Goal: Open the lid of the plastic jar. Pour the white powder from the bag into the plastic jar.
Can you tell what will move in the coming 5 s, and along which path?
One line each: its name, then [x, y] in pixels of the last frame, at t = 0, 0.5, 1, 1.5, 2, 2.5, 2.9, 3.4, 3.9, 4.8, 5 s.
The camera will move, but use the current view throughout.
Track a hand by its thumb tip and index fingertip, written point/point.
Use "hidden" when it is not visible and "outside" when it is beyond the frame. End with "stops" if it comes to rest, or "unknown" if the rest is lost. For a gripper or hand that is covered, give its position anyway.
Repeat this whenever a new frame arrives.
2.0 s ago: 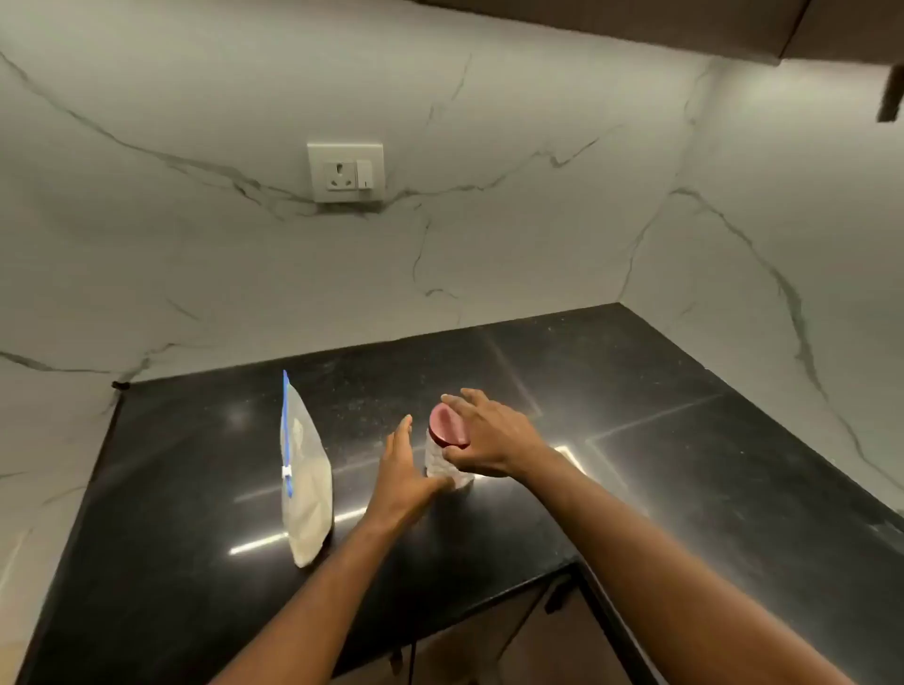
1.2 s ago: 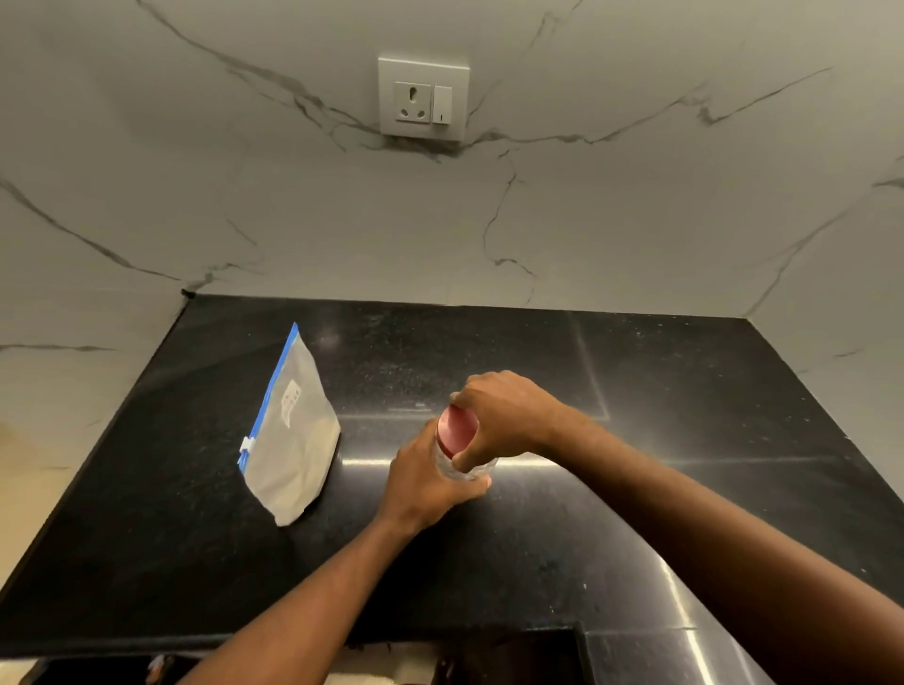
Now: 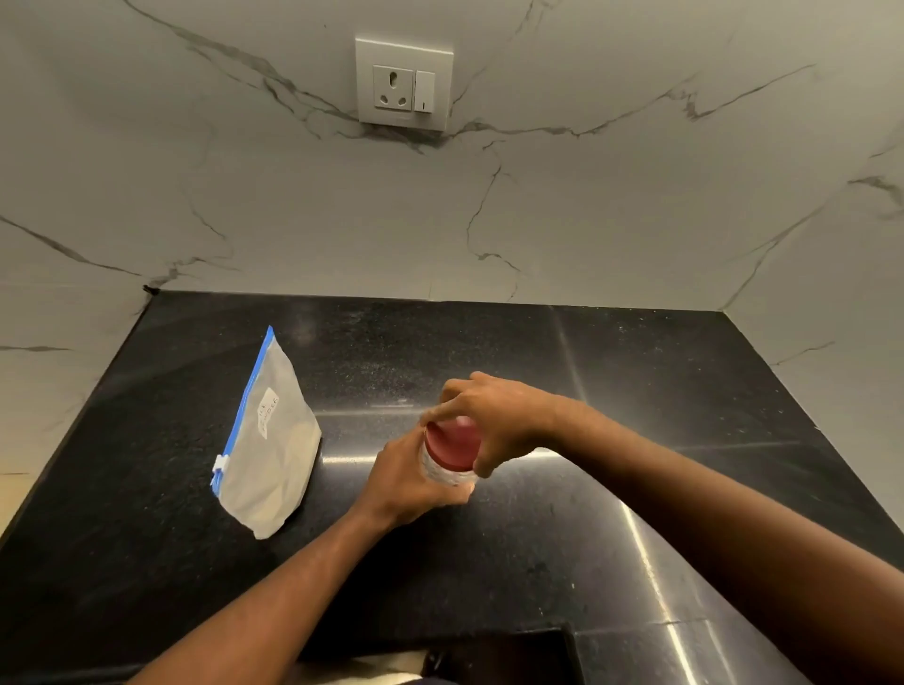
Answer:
red jar lid: [453, 441] [450, 436] [451, 432] [449, 430] [487, 389] [490, 424] [487, 422] [480, 427] stops
clear textured plastic jar: [448, 466] [442, 463] [444, 463] [447, 463] [437, 439] [425, 430] stops
left hand: [472, 492]/[456, 437] [472, 491]/[458, 431] [472, 489]/[456, 424] [473, 489]/[457, 421] [455, 477]/[434, 417] [452, 468]/[418, 407] [436, 460]/[392, 382] [247, 505]/[211, 480] [204, 492]/[189, 469] [173, 427]/[192, 408] [246, 392]/[252, 394]
right hand: [472, 471]/[420, 413] [441, 462]/[430, 411] [429, 453]/[457, 415] [420, 447]/[458, 408] [472, 422]/[473, 356] [469, 444]/[496, 445] [466, 401]/[474, 398] [253, 451]/[210, 432] [210, 457]/[183, 461] [289, 336]/[291, 339] [256, 383]/[254, 398]

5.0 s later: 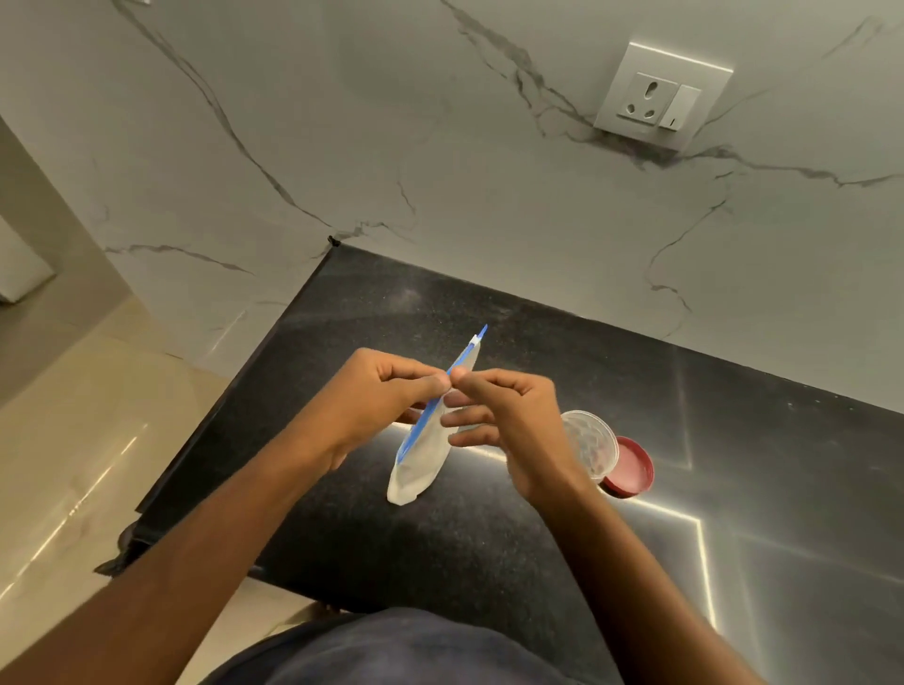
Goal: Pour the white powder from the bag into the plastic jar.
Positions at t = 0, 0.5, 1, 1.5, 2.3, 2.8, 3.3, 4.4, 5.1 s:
plastic bag with blue zipper: [429, 427] [433, 425] [432, 425] [432, 431] [620, 304] [685, 394] [700, 441] [682, 433] [684, 448]
left hand: [446, 378]/[460, 385] [432, 376]/[443, 375] [404, 344]/[414, 341] [503, 360]/[460, 390] [755, 192]/[727, 213] [758, 302]/[754, 326] [666, 378]/[672, 379] [592, 393]/[598, 373] [767, 418]/[770, 416]
right hand: [457, 372]/[448, 384] [474, 384]/[467, 395] [499, 406]/[502, 420] [479, 400]/[473, 410] [695, 362]/[665, 367] [829, 452]/[777, 442] [877, 485]/[847, 475] [872, 427]/[887, 408] [862, 459]/[889, 438]

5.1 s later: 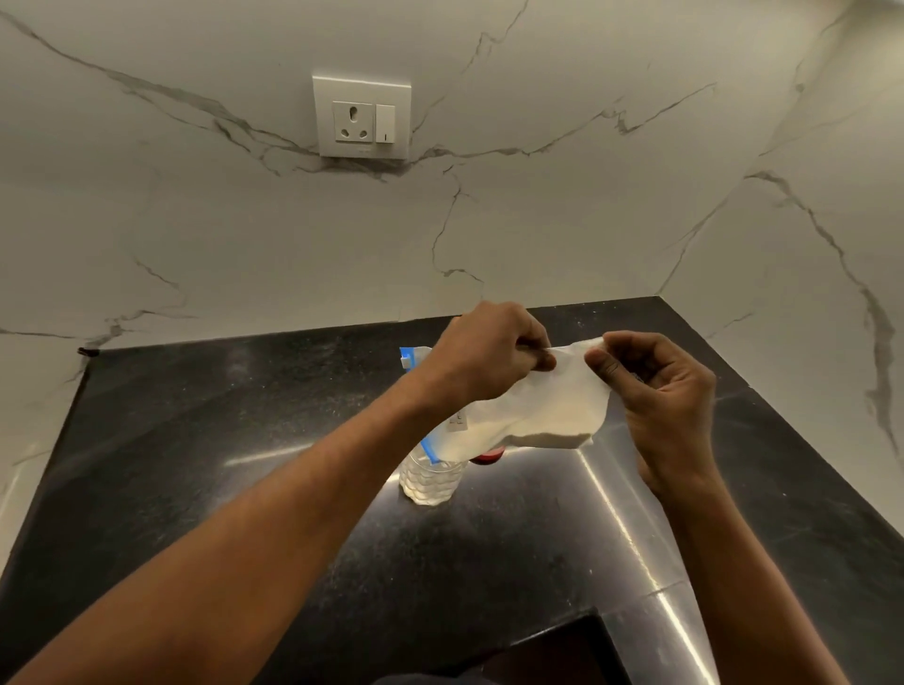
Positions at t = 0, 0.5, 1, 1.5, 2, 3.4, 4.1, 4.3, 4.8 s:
plastic bag with blue zipper: [508, 401] [500, 406] [494, 401] [492, 388] [485, 395] [482, 395] [483, 389] stops
left hand: [541, 355]/[545, 351] [531, 358]/[539, 356] [499, 354]/[474, 305] [412, 408]/[400, 369] [405, 413]/[394, 371] [404, 413]/[403, 376] stops
right hand: [598, 359]/[607, 336] [579, 389]/[579, 388] [566, 374]/[564, 366] [568, 356]/[561, 352] [549, 354]/[550, 351] [541, 346]/[540, 349] [537, 335]/[535, 343] stops

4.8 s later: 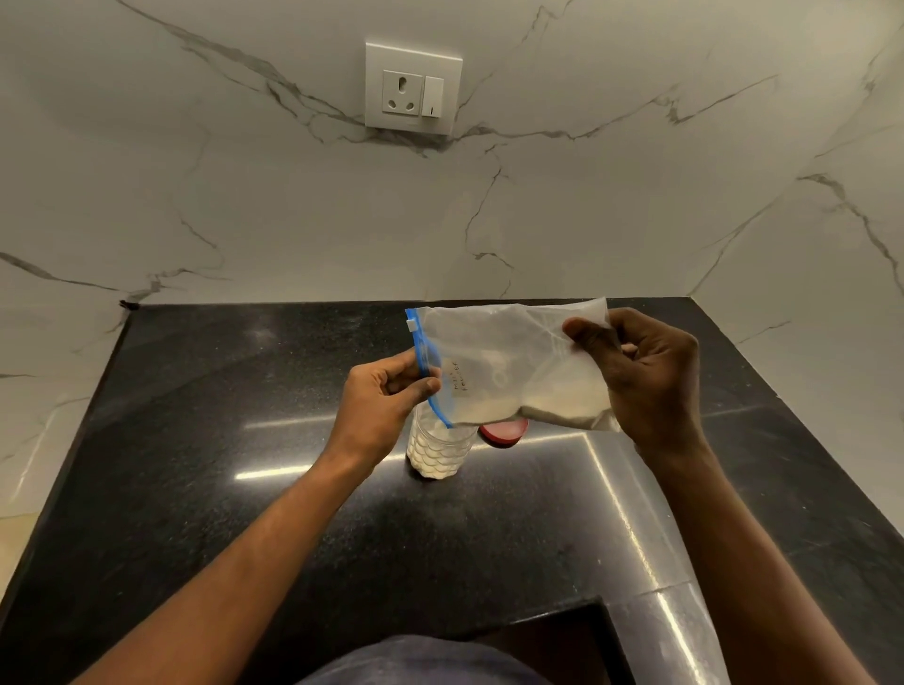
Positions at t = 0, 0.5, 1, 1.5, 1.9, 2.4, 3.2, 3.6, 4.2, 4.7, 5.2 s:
plastic bag with blue zipper: [514, 364] [518, 369] [513, 367] [509, 366] [503, 369] [495, 375] [510, 373] [514, 372] [518, 372] [506, 368] [508, 366]
left hand: [431, 384]/[436, 353] [431, 387]/[433, 358] [429, 388]/[431, 361] [428, 385]/[430, 359] [428, 384]/[429, 360] [442, 369]/[430, 344] [530, 337]/[535, 336] [434, 376]/[416, 344] [438, 390]/[444, 371] [433, 391]/[436, 375] [432, 395]/[436, 377]
right hand: [577, 319]/[574, 322] [580, 322]/[577, 328] [575, 320]/[572, 323] [570, 317]/[566, 322] [567, 323]/[565, 322] [571, 327]/[560, 338] [577, 386]/[562, 395] [589, 383]/[574, 389] [609, 370]/[585, 370] [593, 365]/[574, 366] [592, 361]/[572, 361]

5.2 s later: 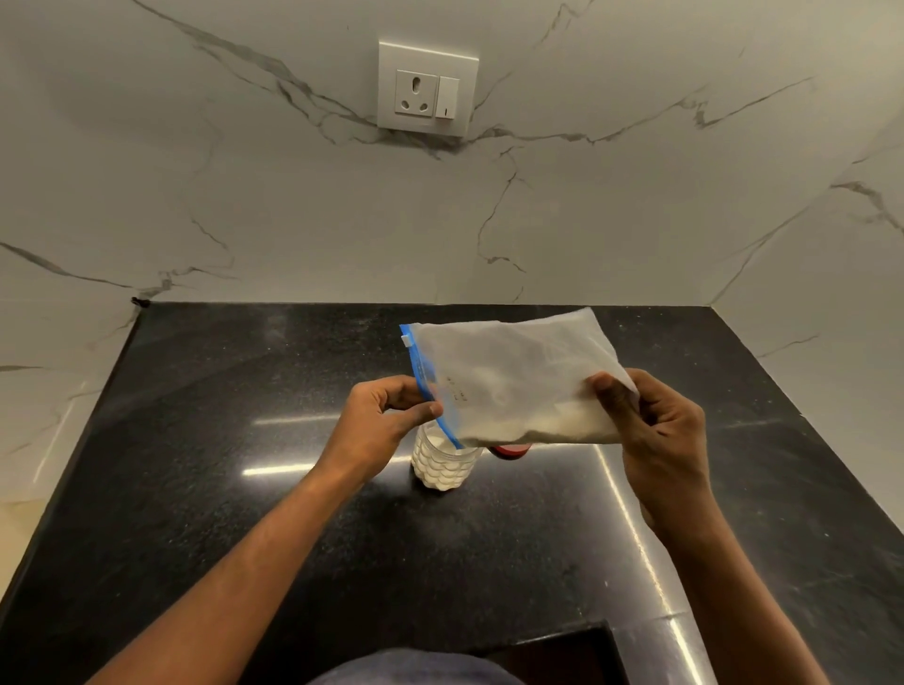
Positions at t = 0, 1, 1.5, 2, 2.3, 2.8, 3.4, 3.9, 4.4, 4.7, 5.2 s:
plastic bag with blue zipper: [516, 381] [512, 378] [508, 377] [514, 378] [505, 379] [516, 371] [502, 383] [491, 369] [496, 387] [488, 374] [500, 389]
right hand: [604, 381]/[583, 381] [603, 375]/[581, 378] [595, 377]/[576, 379] [604, 378]/[583, 381] [597, 377]/[577, 381] [599, 366]/[579, 374] [558, 428]/[574, 374] [580, 404]/[565, 387] [568, 395]/[560, 374] [558, 364]/[543, 360] [533, 437]/[552, 375]

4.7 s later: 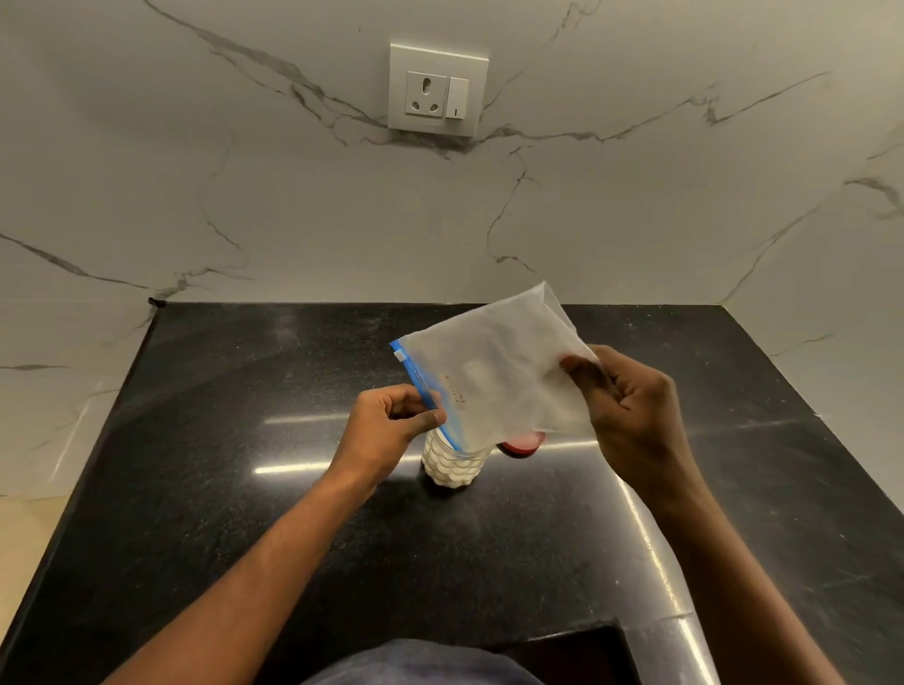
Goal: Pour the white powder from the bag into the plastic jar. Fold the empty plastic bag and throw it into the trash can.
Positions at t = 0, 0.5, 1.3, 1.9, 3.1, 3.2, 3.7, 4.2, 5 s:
plastic bag with blue zipper: [499, 371] [511, 386] [497, 382] [493, 377] [497, 375] [501, 382] [522, 334] [462, 304] [386, 316]
left hand: [440, 414]/[442, 399] [438, 414]/[440, 399] [441, 412]/[440, 394] [437, 414]/[430, 386] [440, 418]/[435, 392] [442, 416]/[436, 390] [426, 353]/[429, 348] [437, 263]/[441, 237] [432, 252]/[428, 234]
right hand: [569, 361]/[554, 357] [545, 434]/[563, 372] [559, 378]/[553, 359] [564, 359]/[563, 350] [550, 327]/[542, 321] [541, 338]/[546, 318] [583, 338]/[577, 350] [579, 315]/[601, 276] [447, 257]/[444, 234]

